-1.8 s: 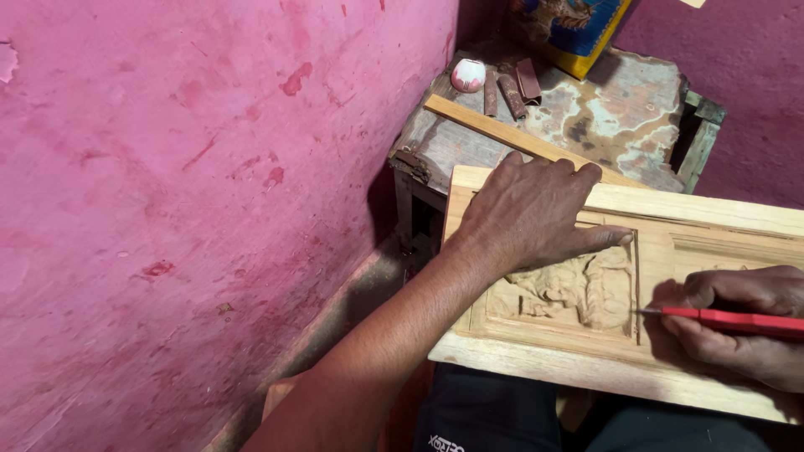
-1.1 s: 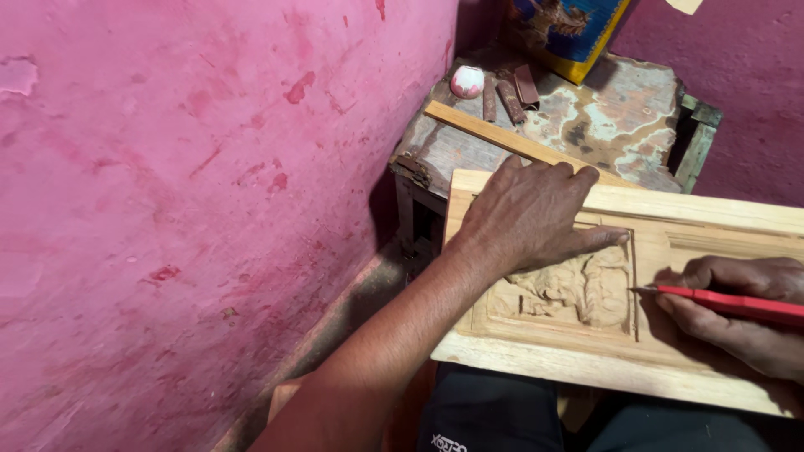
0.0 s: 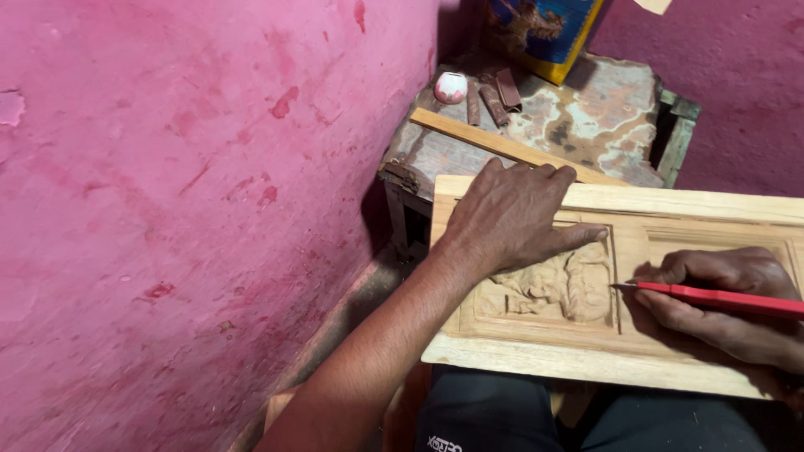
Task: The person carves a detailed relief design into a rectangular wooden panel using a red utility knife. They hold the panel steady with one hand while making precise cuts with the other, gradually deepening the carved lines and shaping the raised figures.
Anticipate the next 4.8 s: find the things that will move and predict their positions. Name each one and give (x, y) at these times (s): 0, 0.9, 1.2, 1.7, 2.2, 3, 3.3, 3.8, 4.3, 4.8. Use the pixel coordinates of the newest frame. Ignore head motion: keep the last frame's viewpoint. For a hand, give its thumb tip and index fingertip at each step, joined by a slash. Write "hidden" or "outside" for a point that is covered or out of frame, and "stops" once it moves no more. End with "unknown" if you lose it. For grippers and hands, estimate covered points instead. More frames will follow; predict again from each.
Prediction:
red utility knife: (726, 299) (732, 308) (732, 306) (730, 313) (740, 313) (743, 314) (741, 310) (733, 319) (734, 305) (734, 305)
right hand: (648, 309)/(667, 307) (645, 312)/(648, 305) (643, 317)/(638, 307) (644, 322)/(640, 308) (648, 322)/(650, 307) (646, 317)/(657, 316) (653, 316)/(660, 312) (644, 324)/(662, 317) (651, 317)/(645, 302) (645, 310)/(645, 298)

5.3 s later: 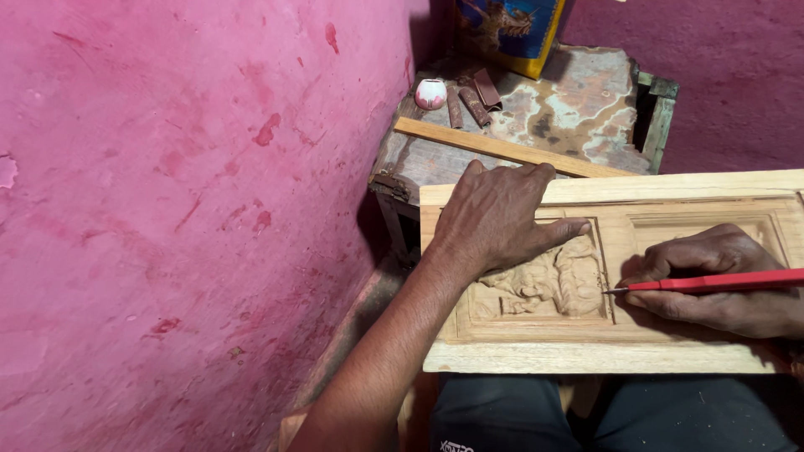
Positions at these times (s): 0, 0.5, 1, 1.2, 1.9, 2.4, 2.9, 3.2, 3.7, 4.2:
red utility knife: (719, 281) (724, 276) (718, 275) (721, 283) (717, 278) (720, 282) (724, 282) (732, 256) (733, 236) (720, 246)
left hand: (585, 231)/(537, 188) (587, 231)/(539, 190) (583, 231)/(537, 189) (583, 235)/(536, 191) (577, 232)/(532, 192) (580, 231)/(535, 191) (581, 233)/(535, 193) (580, 232)/(532, 193) (588, 228)/(577, 169) (585, 226)/(572, 171)
right hand: (635, 301)/(647, 294) (653, 294)/(656, 289) (644, 294)/(646, 288) (635, 304)/(648, 299) (635, 294)/(634, 288) (634, 307)/(642, 301) (630, 308)/(648, 303) (648, 267)/(653, 269) (672, 229)/(664, 252) (650, 243)/(637, 241)

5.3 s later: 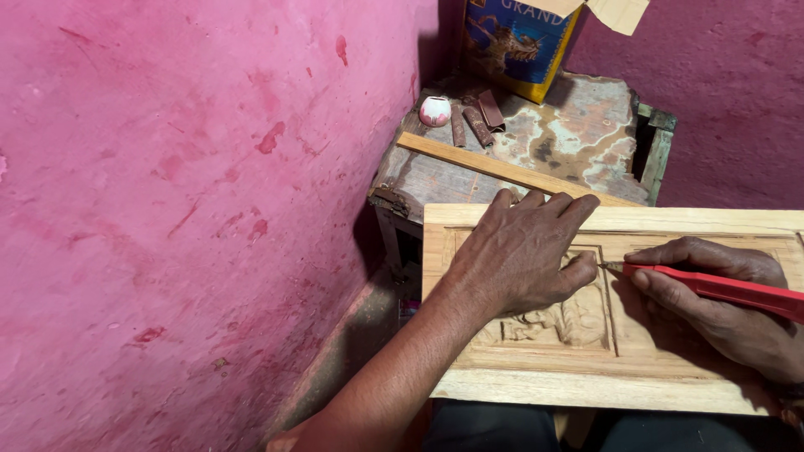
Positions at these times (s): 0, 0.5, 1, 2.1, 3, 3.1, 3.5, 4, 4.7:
red utility knife: (716, 286) (725, 320) (723, 305) (721, 301) (720, 301) (725, 316) (723, 319) (722, 327) (725, 320)
right hand: (645, 275)/(633, 269) (645, 317)/(647, 310) (651, 302)/(645, 298) (654, 311)/(653, 304) (654, 307)/(653, 304) (650, 322)/(656, 314) (643, 327)/(663, 323) stops

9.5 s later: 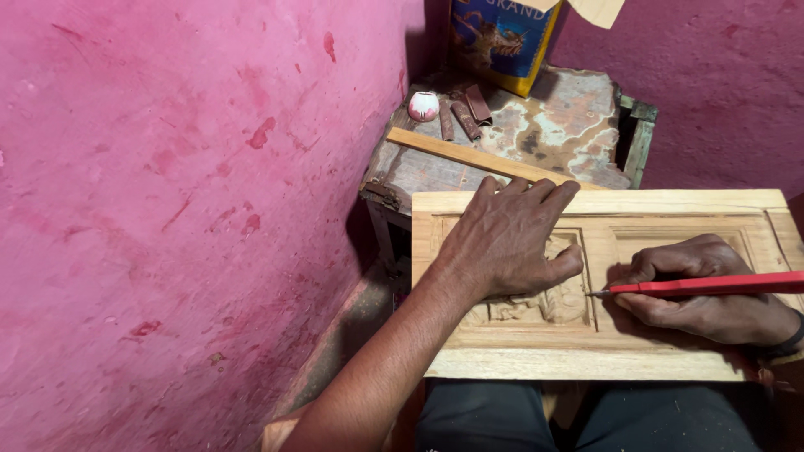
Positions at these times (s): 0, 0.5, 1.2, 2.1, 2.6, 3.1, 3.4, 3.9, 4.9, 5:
red utility knife: (703, 285) (702, 286) (704, 280) (720, 255) (709, 261) (726, 248) (715, 251) (744, 209) (739, 221) (737, 221)
left hand: (573, 256)/(560, 181) (577, 253)/(566, 178) (574, 255)/(560, 181) (572, 253)/(561, 181) (573, 249)/(563, 179) (601, 276)/(600, 222) (619, 260)/(605, 247) (563, 186)/(552, 193) (562, 285)/(578, 282) (562, 297)/(575, 297)
right hand: (624, 306)/(640, 301) (626, 307)/(635, 304) (629, 298)/(644, 296) (671, 235)/(653, 267) (656, 258)/(638, 254) (665, 232)/(650, 242) (654, 244)/(640, 244) (713, 192)/(684, 203) (699, 206)/(667, 214) (693, 204)/(663, 213)

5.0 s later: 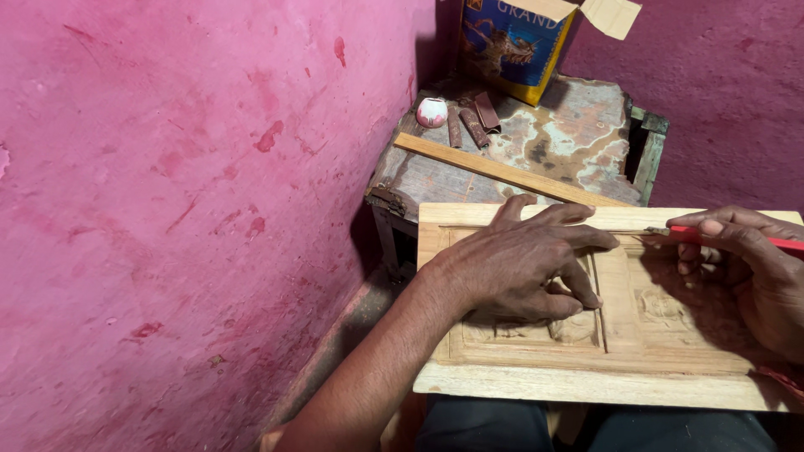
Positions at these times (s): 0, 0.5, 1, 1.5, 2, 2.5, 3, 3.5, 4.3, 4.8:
red utility knife: (751, 241) (750, 258) (730, 258) (712, 259) (706, 261) (707, 263) (704, 264) (693, 269) (702, 286) (699, 303)
left hand: (569, 313)/(582, 313) (593, 312)/(599, 309) (581, 234)/(529, 210) (583, 250)/(530, 211) stops
right hand: (706, 222)/(675, 229) (688, 249)/(669, 244) (676, 247)/(644, 272) (647, 257)/(643, 260) (644, 253)/(628, 256) (652, 254)/(629, 254) (642, 257)/(632, 257) (624, 264)/(618, 245) (630, 277)/(632, 270) (636, 315)/(640, 311)

